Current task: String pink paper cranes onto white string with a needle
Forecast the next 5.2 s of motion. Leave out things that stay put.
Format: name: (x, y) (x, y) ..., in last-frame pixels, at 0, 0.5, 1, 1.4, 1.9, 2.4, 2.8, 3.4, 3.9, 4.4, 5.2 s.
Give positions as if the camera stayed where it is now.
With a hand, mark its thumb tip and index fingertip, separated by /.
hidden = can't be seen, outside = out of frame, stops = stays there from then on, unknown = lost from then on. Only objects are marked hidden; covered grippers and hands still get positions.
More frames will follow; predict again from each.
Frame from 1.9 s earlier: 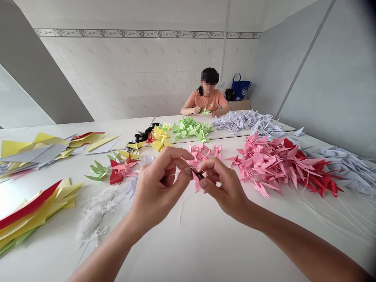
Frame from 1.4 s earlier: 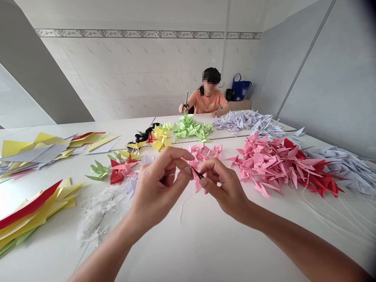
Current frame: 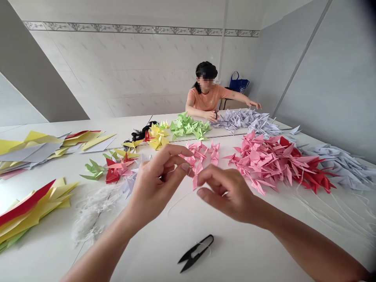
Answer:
white string: (183, 198) (201, 181) (199, 180) (183, 198) (193, 189) (189, 190) (200, 181) (201, 178) (197, 189) (197, 193) (200, 196)
left hand: (186, 166)/(190, 160) (193, 176)/(201, 166) (194, 172)/(194, 180) (187, 161)/(185, 171) (192, 162)/(189, 172) (196, 166)/(193, 177) (198, 172)/(196, 184) (198, 171)/(196, 180) unknown
right hand: (195, 193)/(197, 193) (204, 174)/(206, 179) (198, 185)/(202, 188) (191, 215)/(190, 209) (210, 169)/(209, 176) (208, 174)/(212, 179) (203, 179)/(205, 180) (213, 163)/(209, 172) (208, 170)/(207, 176) (209, 175)/(209, 178) (204, 179)/(208, 181)

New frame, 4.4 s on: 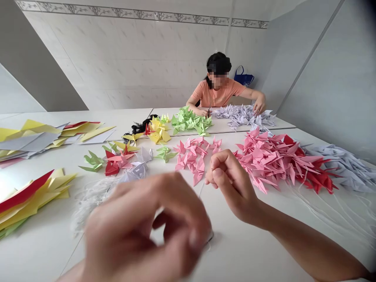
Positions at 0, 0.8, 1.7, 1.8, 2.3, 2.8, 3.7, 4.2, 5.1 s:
black thread snips: (210, 236) (210, 236) (210, 236) (210, 236) (210, 236) (210, 236) (210, 236) (194, 246) (186, 253)
white string: (201, 190) (204, 193) (203, 195) (204, 195) (207, 193) (206, 199) (206, 196) (208, 190) (208, 191)
left hand: (179, 230)/(170, 240) (199, 172)/(202, 180) (193, 169)/(195, 177) (193, 165)/(195, 174) (200, 169)/(201, 181) (201, 175)/(203, 185) (201, 173)/(201, 182) (181, 152)/(177, 162) (176, 152)/(174, 161)
right hand: (214, 171)/(213, 175) (209, 175)/(214, 177) (209, 176)/(205, 181) (208, 176)/(208, 181) (213, 174)/(215, 174) (223, 164)/(225, 172) (213, 176)/(215, 180) (186, 267)/(185, 243) (193, 269)/(186, 251)

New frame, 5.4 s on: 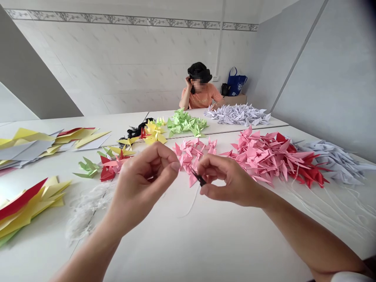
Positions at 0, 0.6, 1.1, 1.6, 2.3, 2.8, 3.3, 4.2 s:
black thread snips: (200, 179) (200, 179) (199, 179) (194, 233) stops
white string: (195, 197) (196, 197) (195, 197) (186, 174) (191, 204) (196, 196) stops
left hand: (174, 164)/(173, 174) (180, 169)/(180, 179) (180, 170)/(180, 181) (175, 161)/(172, 170) (181, 172)/(182, 181) (191, 177)/(192, 186) (195, 176)/(196, 186) (195, 177)/(194, 187)
right hand: (199, 194)/(201, 181) (198, 193)/(203, 181) (196, 192)/(202, 181) (199, 247)/(196, 230) (191, 199)/(188, 200) (198, 188)/(202, 188) (196, 195)/(201, 191) (195, 198)/(203, 190)

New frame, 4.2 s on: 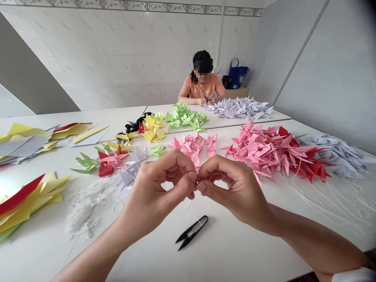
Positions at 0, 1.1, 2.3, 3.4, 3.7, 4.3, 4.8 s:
right hand: (194, 196)/(202, 188) (194, 194)/(199, 189) (194, 194)/(199, 188) (195, 193)/(200, 188) (194, 193)/(201, 189) (193, 190)/(200, 188) (194, 186)/(200, 190)

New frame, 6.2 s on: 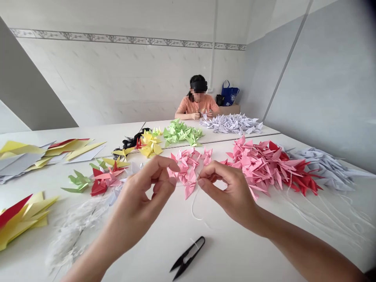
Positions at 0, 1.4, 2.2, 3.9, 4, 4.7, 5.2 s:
white string: (194, 197) (191, 203) (192, 202) (173, 172) (175, 173) (192, 183) (193, 186)
left hand: (172, 177)/(176, 176) (192, 188)/(192, 188) (187, 183)/(185, 192) unknown
right hand: (198, 180)/(202, 187) (194, 189)/(196, 194) (196, 186)/(199, 193) (193, 174)/(197, 182) (194, 175)/(196, 183) (196, 178)/(198, 183) (195, 182)/(196, 187)

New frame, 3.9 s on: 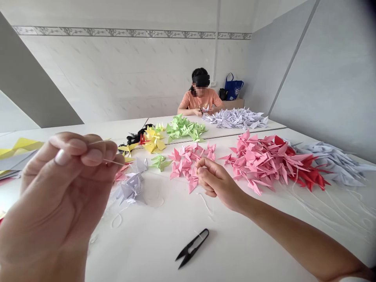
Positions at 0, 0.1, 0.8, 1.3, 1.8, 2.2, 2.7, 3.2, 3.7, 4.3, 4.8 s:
white string: (176, 166) (179, 167) (196, 177) (197, 180) (197, 187) (195, 188) (195, 184) (197, 177) (202, 170) (197, 188) (196, 189)
thin metal needle: hidden hidden hidden hidden hidden hidden hidden hidden (170, 163) (186, 181) (184, 185)
right hand: (197, 169)/(201, 176) (197, 169)/(200, 177) (200, 172)/(202, 177) (199, 176)/(200, 181) (195, 181)/(198, 184) (193, 187)/(197, 187) (195, 186)/(197, 186) (200, 173)/(202, 178) (214, 155)/(215, 163) (197, 188)/(200, 188) (196, 190)/(200, 190)

